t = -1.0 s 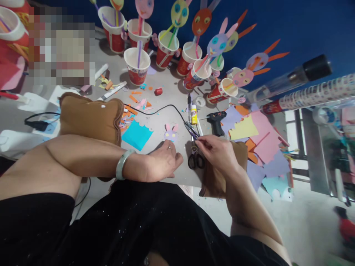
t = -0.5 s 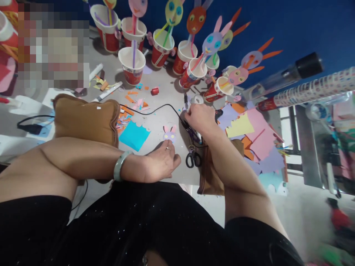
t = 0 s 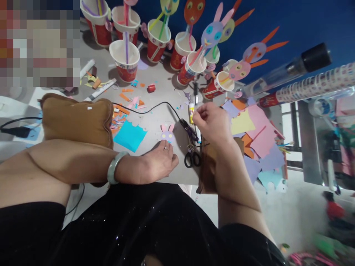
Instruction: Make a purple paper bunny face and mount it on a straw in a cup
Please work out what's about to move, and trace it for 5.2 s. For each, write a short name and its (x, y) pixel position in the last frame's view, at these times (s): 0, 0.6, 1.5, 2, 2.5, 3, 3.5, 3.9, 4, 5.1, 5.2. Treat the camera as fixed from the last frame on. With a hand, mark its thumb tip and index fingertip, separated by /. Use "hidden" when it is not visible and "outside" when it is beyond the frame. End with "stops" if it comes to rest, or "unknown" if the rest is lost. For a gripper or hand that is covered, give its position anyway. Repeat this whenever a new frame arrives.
black and clear pen: (196, 102) (196, 136) (203, 136) (215, 145) (210, 141) (205, 138) (229, 147) (240, 164) (244, 170) (205, 140) (203, 139)
small lavender paper scrap: hidden hidden hidden hidden hidden hidden (210, 152) (230, 178) (237, 187) hidden hidden
left hand: (169, 171)/(172, 154) (169, 171)/(173, 153) (164, 167)/(170, 154) (164, 169)/(172, 155) (165, 162)/(171, 156) (166, 160)/(170, 155) (163, 160)/(169, 154) (162, 160)/(170, 155) (162, 160)/(170, 155) (164, 158)/(171, 153) (165, 158)/(170, 154)
right hand: (192, 113)/(192, 114) (191, 150)/(187, 143) (201, 150)/(195, 142) (203, 155)/(201, 146) unknown

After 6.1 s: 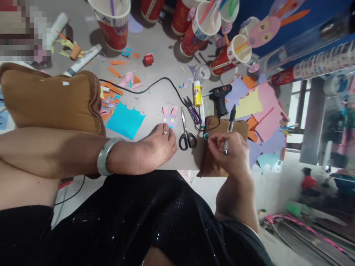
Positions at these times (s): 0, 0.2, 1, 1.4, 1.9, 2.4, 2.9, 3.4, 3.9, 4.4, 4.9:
black and clear pen: (230, 129) (226, 136) (200, 113) (208, 108) (188, 116) (189, 121) (191, 116) (190, 118) (191, 120) (192, 121) (193, 124)
black-handled scissors: (186, 134) (186, 134) (184, 131) (192, 125) hidden hidden hidden hidden hidden hidden hidden
small teal ring: (206, 136) (209, 146) hidden hidden hidden hidden hidden hidden hidden hidden hidden
right hand: (210, 140)/(214, 142) (211, 149)/(217, 151) (184, 130)/(188, 129) (192, 124)/(194, 126) (187, 116)/(183, 110) (184, 117)/(179, 113) (182, 112)/(183, 116) (178, 116)/(178, 115) (180, 117)/(179, 120) (177, 120)/(177, 119) (178, 120)/(178, 119)

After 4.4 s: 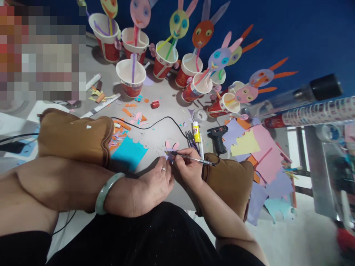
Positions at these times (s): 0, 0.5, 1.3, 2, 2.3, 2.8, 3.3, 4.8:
black and clear pen: (190, 157) (190, 161) (190, 167) (186, 168) stops

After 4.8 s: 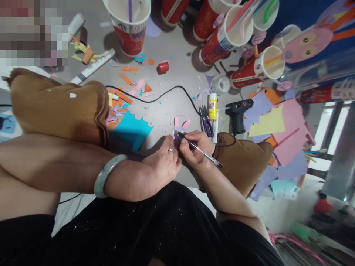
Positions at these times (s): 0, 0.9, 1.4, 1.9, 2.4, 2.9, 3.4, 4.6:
black and clear pen: (198, 149) (199, 149) (200, 149) (200, 150) (205, 151) (199, 150) (207, 151) (205, 150)
right hand: (182, 139)/(185, 138) (183, 139)/(186, 138) (183, 139)/(186, 138) (184, 140)/(187, 139) (188, 139)/(191, 140) (182, 140)/(185, 139) (190, 140)/(193, 140) (189, 139)/(192, 139)

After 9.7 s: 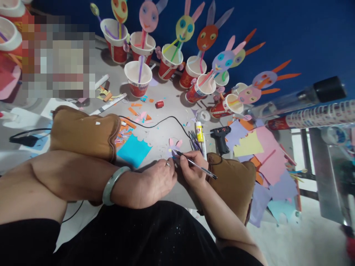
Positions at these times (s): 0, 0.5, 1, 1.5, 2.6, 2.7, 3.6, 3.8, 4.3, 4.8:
black and clear pen: (194, 164) (193, 166) (197, 167) (206, 173) (194, 170) (193, 171) (190, 172) stops
right hand: (182, 155)/(183, 156) (180, 157)/(181, 156) (184, 157)/(184, 155) (188, 165)/(189, 163) (181, 161)/(184, 159) (180, 161)/(182, 160) (178, 161)/(180, 160) (177, 161)/(178, 160) stops

